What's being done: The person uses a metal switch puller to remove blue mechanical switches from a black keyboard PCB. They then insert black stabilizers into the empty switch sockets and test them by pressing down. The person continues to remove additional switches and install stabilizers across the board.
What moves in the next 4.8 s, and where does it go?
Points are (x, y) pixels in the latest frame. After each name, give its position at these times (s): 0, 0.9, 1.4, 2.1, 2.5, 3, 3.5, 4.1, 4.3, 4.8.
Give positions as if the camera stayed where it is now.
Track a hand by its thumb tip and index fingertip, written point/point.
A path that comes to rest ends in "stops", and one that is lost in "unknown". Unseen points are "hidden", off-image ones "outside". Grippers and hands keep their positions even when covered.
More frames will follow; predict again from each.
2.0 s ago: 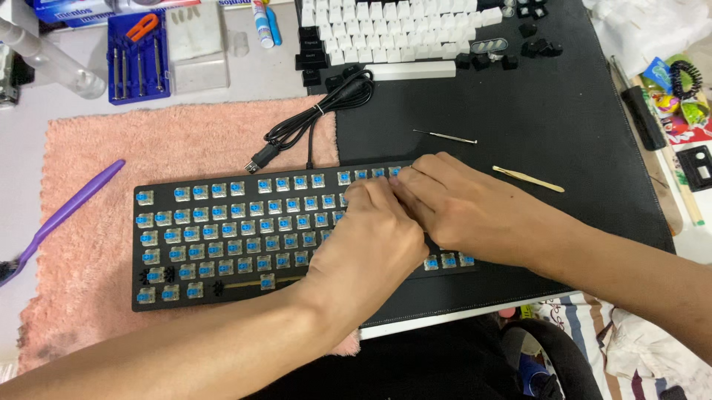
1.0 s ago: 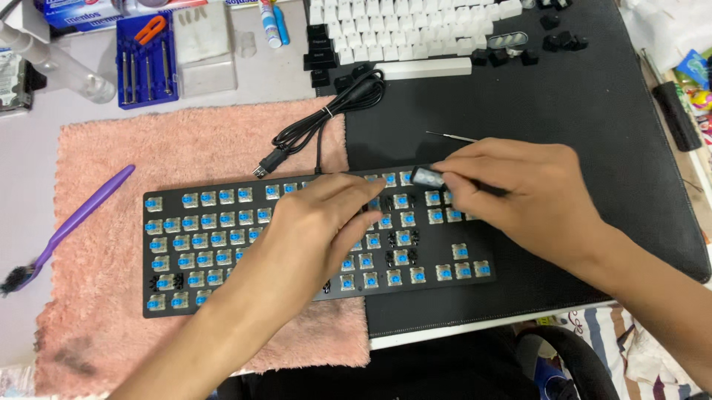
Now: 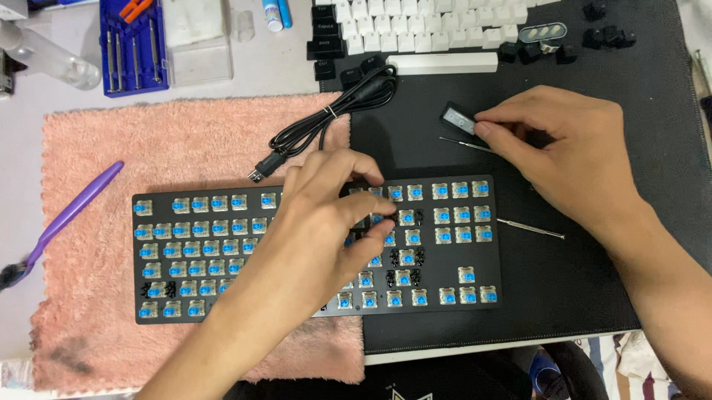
short silver precision screwdriver: (471, 146) (533, 153) (443, 189) (402, 207) (366, 218) (487, 216) (459, 225) (466, 210) (480, 209) (470, 239)
left hand: (391, 231)/(393, 215) (409, 336)/(386, 203) (411, 322)/(384, 201) (409, 321)/(383, 200) (413, 320)/(373, 225) (413, 325)/(399, 208) (413, 326)/(399, 212) (410, 325)/(396, 208) (411, 326)/(395, 206) (405, 323)/(394, 210)
right hand: (478, 126)/(478, 122) (516, 165)/(527, 144) (421, 199)/(426, 183) (391, 216)/(391, 214) (414, 193)/(396, 226) (476, 224)/(493, 214) (435, 227)/(428, 228) (443, 208)/(438, 211) (449, 210)/(456, 205) (459, 237)/(469, 250)

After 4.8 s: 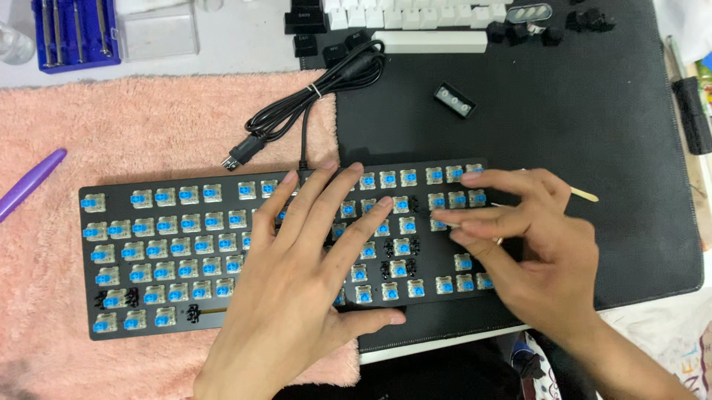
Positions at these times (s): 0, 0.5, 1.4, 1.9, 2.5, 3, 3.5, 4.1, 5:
short silver precision screwdriver: (465, 228) (472, 246) (424, 189) (422, 171) (454, 176) (473, 210) (474, 226) (460, 233) (440, 184)
left hand: (403, 320)/(391, 199) (404, 319)/(390, 204) (395, 221)/(416, 213) (397, 217)/(421, 217) (383, 212)/(413, 216) (383, 214)/(412, 220) (392, 217)/(416, 218) (392, 212)/(414, 214) (390, 209)/(407, 210)
right hand: (458, 226)/(470, 239) (457, 234)/(463, 248) (419, 201)/(413, 210) (413, 201)/(411, 204) (432, 202)/(429, 195) (444, 217)/(440, 210) (453, 227)/(454, 225) (454, 230)/(454, 233) (428, 201)/(420, 204)

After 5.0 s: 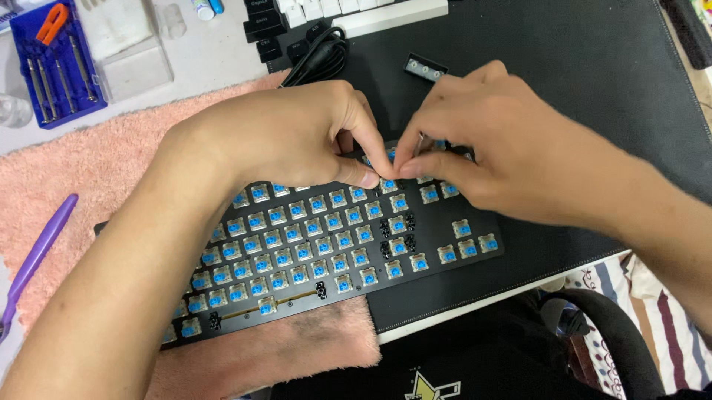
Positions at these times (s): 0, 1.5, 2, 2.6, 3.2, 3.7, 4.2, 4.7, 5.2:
short silver precision screwdriver: (417, 148) (432, 163) (426, 142) (448, 160) (459, 216) (524, 208) (528, 81) (518, 80) (518, 80)
long silver precision screwdriver: (511, 159) (511, 159) (511, 159) (511, 159) (511, 159) (511, 159) (511, 159) (527, 146) (544, 132)
left hand: (376, 184)/(394, 181) (371, 181)/(395, 186) (372, 183)/(395, 186) (372, 183)/(396, 182) (374, 181)/(397, 179) (390, 176)/(405, 178) (404, 284)/(384, 171) (411, 302)/(376, 170) (408, 300)/(375, 176)
right hand: (408, 167)/(402, 172) (420, 175)/(410, 189) (410, 172)/(409, 178) (424, 174)/(413, 170) (432, 204)/(424, 195) (482, 199)/(480, 195) (511, 81)/(508, 79) (519, 164)/(518, 160) (558, 159)/(558, 139)

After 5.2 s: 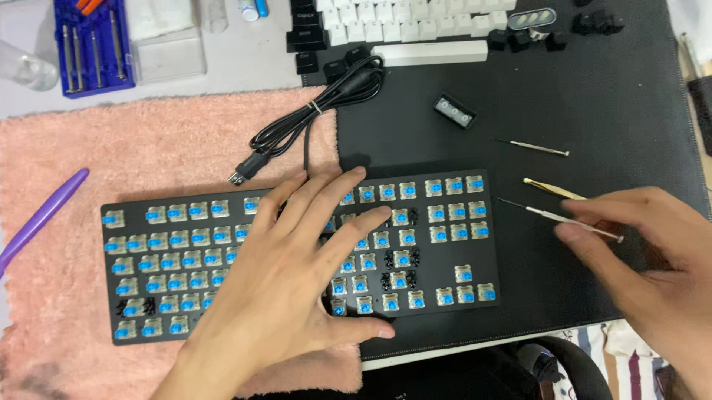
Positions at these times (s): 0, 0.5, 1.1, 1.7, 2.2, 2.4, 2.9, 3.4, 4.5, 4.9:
long silver precision screwdriver: (562, 219) (572, 205) (491, 202) (484, 179) (426, 154) (417, 154) (414, 157) (416, 155) (468, 222) (452, 264)
left hand: (396, 339)/(385, 213) (395, 334)/(380, 212) (386, 330)/(381, 212) (382, 338)/(376, 210) (387, 340)/(379, 212) (387, 341)/(377, 214) (389, 340)/(375, 215) (388, 339)/(376, 213) (383, 336)/(405, 208) (385, 338)/(405, 212)
right hand: (563, 226)/(567, 208) (565, 198)/(565, 195) (493, 198)/(493, 193) (463, 183)/(462, 180) (415, 150)/(417, 162) (405, 153)/(410, 163) (407, 151)/(409, 159) (410, 150)/(411, 159) (447, 213)/(445, 211) (448, 237)/(422, 246)

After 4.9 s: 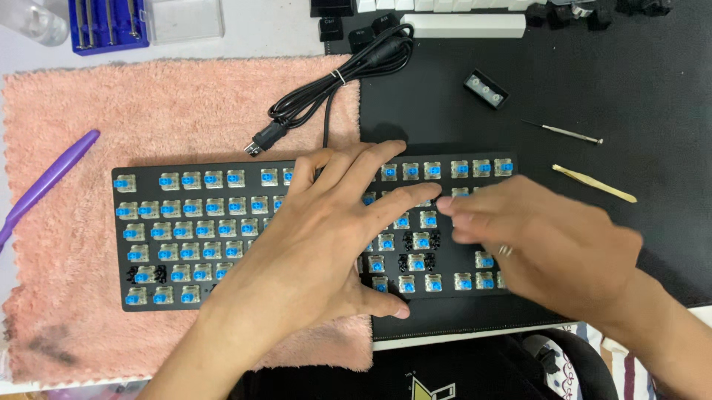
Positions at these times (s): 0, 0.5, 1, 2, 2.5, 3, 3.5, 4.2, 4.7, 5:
long silver precision screwdriver: (495, 242) (483, 156) (456, 138) (445, 141) (451, 139) (464, 142) (448, 141) (479, 142) (513, 176) (543, 182)
left hand: (401, 319)/(433, 190) (403, 316)/(438, 182) (405, 312)/(428, 188) (409, 311)/(432, 186) (405, 311)/(434, 187) (408, 310)/(434, 187) (407, 309)/(435, 186) (404, 313)/(434, 186) (406, 318)/(437, 181) (441, 310)/(448, 181)
right hand: (481, 217)/(453, 226) (462, 167)/(458, 165) (442, 146)/(441, 160) (427, 145)/(443, 158) (434, 149)/(432, 124) (437, 157)/(458, 117) (433, 137)/(428, 117) (470, 142)/(458, 104) (512, 172)/(532, 141) (528, 180)/(558, 151)

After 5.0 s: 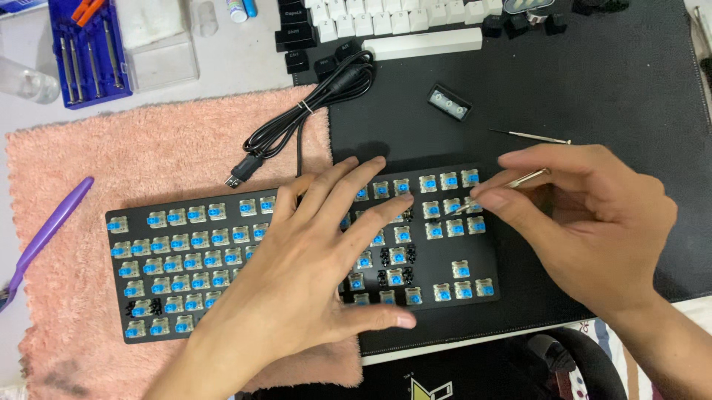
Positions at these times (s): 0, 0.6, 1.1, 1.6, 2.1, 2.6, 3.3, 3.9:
long silver precision screwdriver: (498, 191) (509, 210) (594, 234) (516, 231) (439, 227) (428, 213) (440, 236) (443, 218)
left hand: (414, 323)/(408, 198) (446, 245)/(449, 234) (384, 260)/(382, 247) (360, 269)/(357, 265) (358, 259)/(359, 252) (376, 259)/(371, 240) (357, 236)/(364, 222) (355, 242)/(369, 226)
right hand: (485, 190)/(508, 161) (506, 200)/(540, 174) (622, 227)/(652, 200) (463, 225)/(427, 198) (449, 226)/(413, 203) (416, 224)/(408, 215) (413, 224)/(415, 226) (417, 212)/(413, 215)

